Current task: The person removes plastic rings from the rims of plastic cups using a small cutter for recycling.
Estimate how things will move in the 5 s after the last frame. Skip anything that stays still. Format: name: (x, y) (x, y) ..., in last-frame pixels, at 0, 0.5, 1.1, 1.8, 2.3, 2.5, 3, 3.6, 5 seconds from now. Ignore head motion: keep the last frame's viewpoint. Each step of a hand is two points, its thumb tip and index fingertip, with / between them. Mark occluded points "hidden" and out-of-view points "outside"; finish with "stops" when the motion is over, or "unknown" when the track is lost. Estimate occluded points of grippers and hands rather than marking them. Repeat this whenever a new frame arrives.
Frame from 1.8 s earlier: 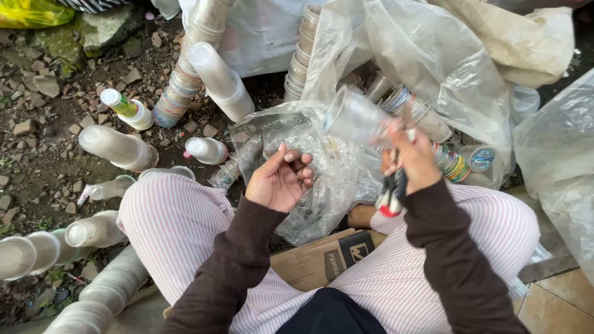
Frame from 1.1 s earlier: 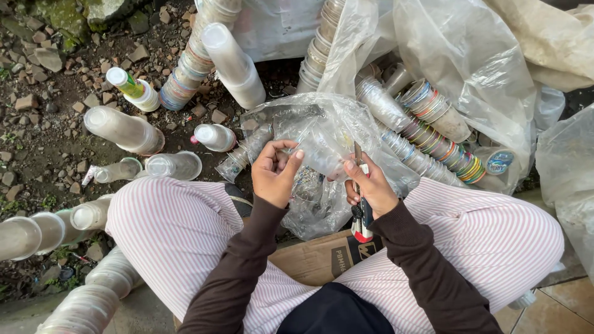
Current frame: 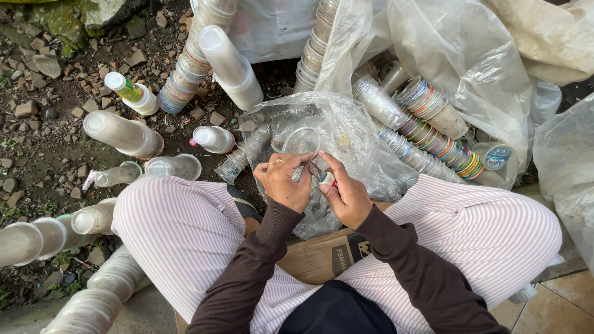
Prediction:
red and black cutter knife: (331, 184) (331, 180) (330, 175) (333, 170) (334, 170) (328, 176) (328, 174) (329, 173) (333, 172)
left hand: (310, 163)/(314, 157) (316, 171)/(320, 162) (309, 163)/(313, 163) (319, 163)/(315, 169) (321, 170)/(312, 174) (307, 167)/(294, 143) (311, 169)/(292, 133) (310, 165)/(318, 162) (311, 169)/(315, 172)
right hand: (321, 183)/(322, 151) (321, 181)/(320, 158) (323, 175)/(321, 150) (328, 165)/(319, 144) (328, 168)/(321, 154) (319, 178)/(316, 156) (320, 172)/(319, 158) stops

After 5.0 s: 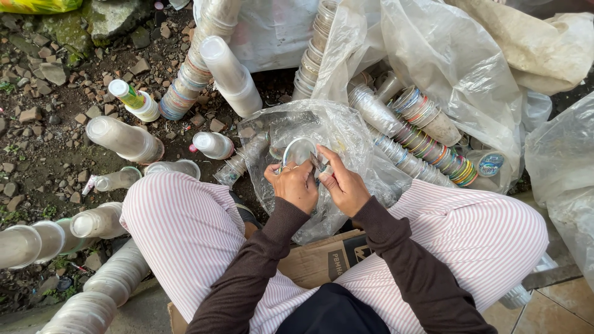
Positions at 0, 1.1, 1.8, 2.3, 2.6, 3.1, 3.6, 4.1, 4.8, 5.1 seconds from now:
red and black cutter knife: (330, 174) (327, 177) (331, 173) (329, 173) (326, 174) (329, 167) (329, 176) (332, 177) (343, 188) (350, 185)
left hand: (309, 172)/(313, 175) (310, 171)/(314, 152) (311, 173)/(318, 171) (312, 171)/(308, 152) (310, 169)/(314, 154) (315, 173)/(319, 158) (311, 174)/(314, 169) (315, 177)/(316, 174) (323, 172)/(321, 164) (320, 169)/(321, 160)
right hand: (322, 172)/(317, 147) (318, 177)/(313, 156) (320, 170)/(314, 151) (325, 172)/(317, 160) (316, 178)/(311, 152) (322, 163)/(316, 153) (319, 177)/(315, 148) (325, 173)/(318, 146) (336, 161)/(327, 155) (343, 157)/(332, 152)

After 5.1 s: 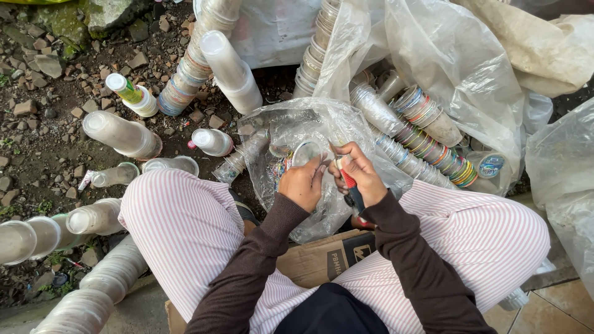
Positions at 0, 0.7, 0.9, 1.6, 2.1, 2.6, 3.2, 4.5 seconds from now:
red and black cutter knife: (351, 186) (333, 177) (335, 174) (339, 188) (336, 184) (336, 181) (341, 192) (338, 179)
left hand: (321, 169)/(323, 160) (317, 175)/(317, 174) (316, 181)/(318, 177) (321, 180)/(320, 161) (315, 173)/(316, 153) (317, 174)/(321, 151) (325, 177)/(320, 166) (319, 177)/(322, 156)
right hand: (345, 156)/(334, 151) (321, 171)/(314, 155) (324, 168)/(318, 154) (333, 166)/(321, 158) (327, 174)/(318, 148) (331, 175)/(320, 149) (333, 166)/(323, 155) (333, 175)/(323, 153)

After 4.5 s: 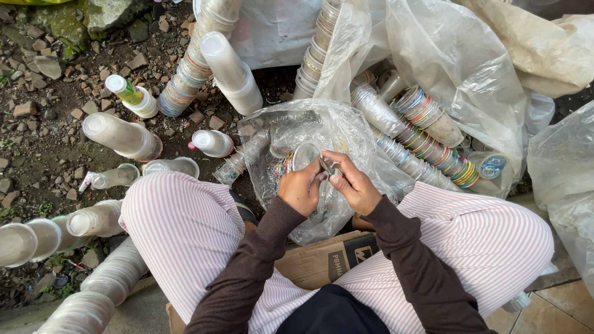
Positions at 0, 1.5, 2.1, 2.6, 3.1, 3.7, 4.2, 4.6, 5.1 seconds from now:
red and black cutter knife: (339, 178) (337, 179) (340, 173) (337, 177) (339, 192) (334, 179) (340, 176) (342, 182) (357, 182)
left hand: (320, 176)/(323, 155) (315, 176)/(314, 151) (320, 178)/(326, 159) (315, 177)/(317, 158) (319, 168)/(313, 159) (316, 174)/(320, 154) (320, 177)/(322, 180) (313, 180)/(322, 170) (316, 178)/(325, 157)
right hand: (334, 175)/(324, 153) (326, 177)/(322, 148) (334, 169)/(326, 157) (324, 179)/(316, 153) (329, 168)/(317, 155) (323, 177)/(316, 156) (332, 172)/(323, 155) (336, 175)/(327, 163) (352, 153)/(341, 145)

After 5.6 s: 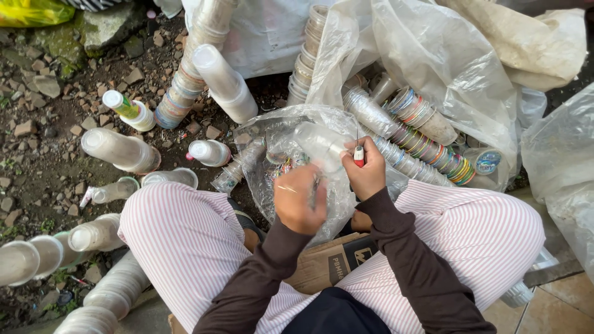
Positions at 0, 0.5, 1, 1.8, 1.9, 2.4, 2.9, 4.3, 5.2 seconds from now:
clear plastic cup: (322, 145) (310, 147) (287, 137) (282, 142) (281, 142) (282, 146) (285, 146) (282, 150) (280, 156)
red and black cutter knife: (359, 158) (350, 160) (329, 177) (341, 183) (341, 183) (345, 179) (346, 180) (340, 184) (338, 184)
left hand: (327, 179)/(325, 170) (317, 176)/(285, 146) (300, 162)/(289, 157) (302, 162)/(292, 155) (301, 162)/(292, 156) (300, 166)/(293, 163) (297, 168)/(286, 157) (303, 169)/(286, 162) (305, 171)/(289, 165)
right hand: (345, 156)/(348, 148) (336, 157)/(339, 150) (319, 175)/(318, 153) (310, 178)/(310, 155) (309, 177)/(309, 156) (315, 172)/(315, 151) (315, 174)/(316, 155) (314, 178)/(316, 156) (312, 178)/(310, 157)

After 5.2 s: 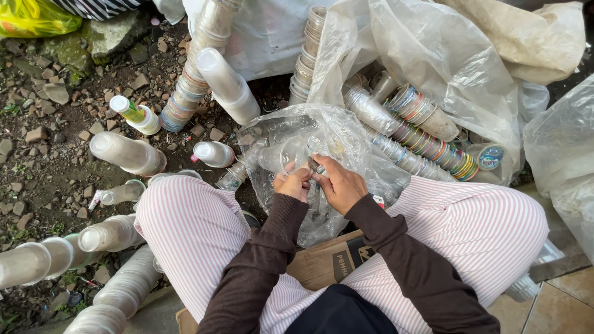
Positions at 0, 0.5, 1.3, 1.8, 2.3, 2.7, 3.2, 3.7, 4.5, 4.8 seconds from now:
clear plastic cup: (284, 157) (284, 155) (289, 148) (289, 155) (286, 150) (284, 145) (287, 145) (304, 153) (280, 148) (285, 147)
red and black cutter knife: (342, 183) (348, 184) (345, 181) (333, 173) (334, 173) (345, 191) (347, 186) (344, 168) (339, 186) (324, 177)
left hand: (309, 171)/(293, 166) (303, 169)/(289, 168) (305, 163)/(291, 162) (307, 169)/(295, 168) (303, 166)/(291, 167) (299, 166)/(284, 160) (302, 166)/(289, 161) (302, 172)/(294, 167) (290, 161)/(287, 159) (298, 162)/(288, 157)
right hand: (315, 177)/(313, 156) (319, 174)/(314, 155) (318, 174)/(322, 150) (319, 171)/(322, 151) (321, 168)/(316, 156) (333, 162)/(322, 152) (338, 159)/(326, 148) (320, 170)/(330, 151) (332, 155)/(328, 150) (312, 174)/(313, 153)

